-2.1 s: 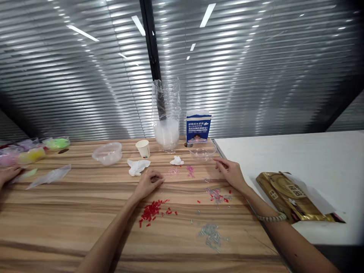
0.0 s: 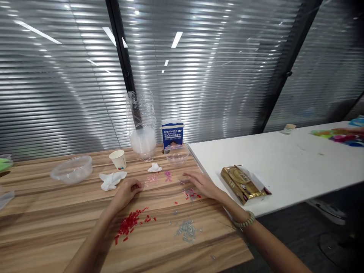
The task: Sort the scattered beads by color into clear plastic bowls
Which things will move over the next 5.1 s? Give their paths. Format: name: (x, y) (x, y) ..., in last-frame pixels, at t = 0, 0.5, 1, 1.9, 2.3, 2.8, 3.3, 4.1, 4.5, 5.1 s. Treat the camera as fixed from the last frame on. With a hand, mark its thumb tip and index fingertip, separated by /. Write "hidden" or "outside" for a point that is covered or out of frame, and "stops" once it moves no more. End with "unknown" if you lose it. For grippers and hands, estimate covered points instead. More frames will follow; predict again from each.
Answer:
pile of red beads: (129, 224) (129, 224) (129, 224) (129, 224) (129, 224) (129, 224) (145, 218) (129, 223) stops
left hand: (142, 188)/(140, 190) (140, 183)/(141, 186) (136, 181)/(142, 180) (145, 184)/(149, 184) (157, 177)/(160, 170) (163, 179)/(166, 174) (137, 228)/(147, 210) (176, 203)/(182, 192) (184, 201)/(189, 193) (184, 192)/(189, 197)
right hand: (189, 177)/(182, 174) (182, 190)/(175, 182) (183, 189)/(176, 183) (189, 195)/(179, 188) (183, 216)/(171, 205) (183, 217)/(174, 208) (157, 234)/(147, 221) (202, 203)/(191, 192) (202, 202)/(192, 194) (196, 198)/(195, 202)

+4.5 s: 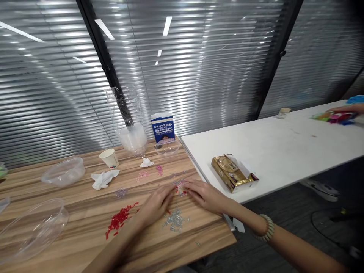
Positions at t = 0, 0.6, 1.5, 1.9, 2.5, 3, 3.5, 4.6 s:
pile of red beads: (119, 220) (119, 220) (119, 220) (119, 220) (129, 217) (123, 220) (125, 223) (119, 220)
left hand: (173, 195)/(179, 186) (174, 186)/(179, 190) (167, 203)/(170, 207) (168, 207)/(170, 211) (127, 214)/(129, 219) (121, 233)/(120, 208) (130, 230)/(129, 204) (183, 183)/(186, 185)
right hand: (190, 194)/(181, 187) (186, 191)/(185, 194) (180, 189)/(178, 194) (181, 190)/(178, 195) (150, 206)/(149, 208) (134, 230)/(143, 200) (175, 193)/(168, 184) (195, 177)/(193, 179)

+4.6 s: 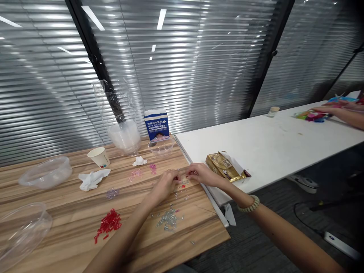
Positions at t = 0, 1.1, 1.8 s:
left hand: (177, 181)/(180, 183) (179, 185)/(184, 186) (104, 230)/(115, 220)
right hand: (189, 175)/(187, 177) (187, 172)/(187, 175) (135, 209)/(129, 211)

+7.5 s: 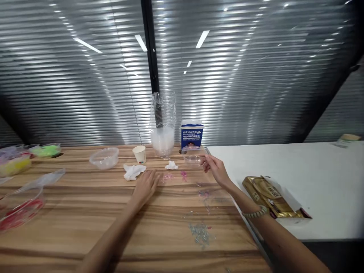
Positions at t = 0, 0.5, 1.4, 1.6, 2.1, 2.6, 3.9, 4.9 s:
left hand: (158, 177)/(158, 171) (160, 186)/(156, 175) (190, 200)/(193, 183) (194, 188)/(191, 174) (188, 195)/(189, 179) (193, 199)/(192, 179) (189, 192)/(193, 187) (194, 190)/(196, 180)
right hand: (206, 156)/(198, 157) (214, 159)/(209, 157) (210, 157)/(206, 156) (206, 164)/(203, 167) (206, 176)/(195, 176) (205, 175)/(197, 176) (200, 176)/(193, 177) (206, 179)/(203, 184)

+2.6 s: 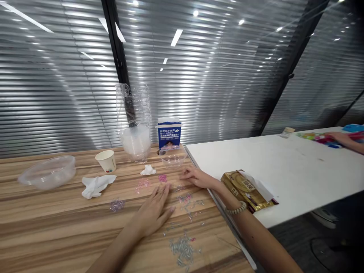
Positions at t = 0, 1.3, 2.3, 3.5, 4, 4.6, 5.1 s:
left hand: (174, 209)/(172, 185) (170, 202)/(173, 194) (175, 198)/(177, 185) (170, 197)/(170, 178) (170, 197)/(170, 179) (171, 200)/(173, 186) (178, 204)/(184, 188)
right hand: (186, 178)/(178, 180) (180, 181)/(173, 182) (187, 183)/(185, 188) (183, 177)/(178, 180) (180, 181)/(173, 181) (182, 186)/(176, 174) (182, 186)/(176, 176)

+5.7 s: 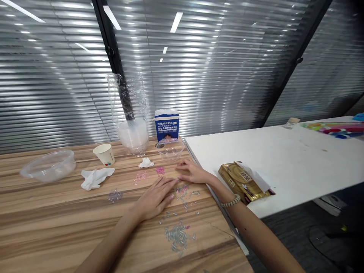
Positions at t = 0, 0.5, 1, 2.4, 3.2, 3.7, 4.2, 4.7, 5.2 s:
left hand: (174, 197)/(180, 182) (174, 197)/(180, 183) (174, 198)/(181, 186) (167, 194)/(173, 182) (148, 196)/(150, 177) (149, 196)/(152, 177) (173, 192)/(176, 192) (176, 205)/(181, 196) (173, 204)/(180, 197)
right hand: (179, 178)/(175, 171) (180, 176)/(180, 175) (179, 174)/(181, 174) (180, 164)/(177, 164) (183, 162)/(180, 163) (187, 177)/(187, 177) (186, 179)/(187, 180) (182, 172)/(183, 174) (182, 173)/(182, 173)

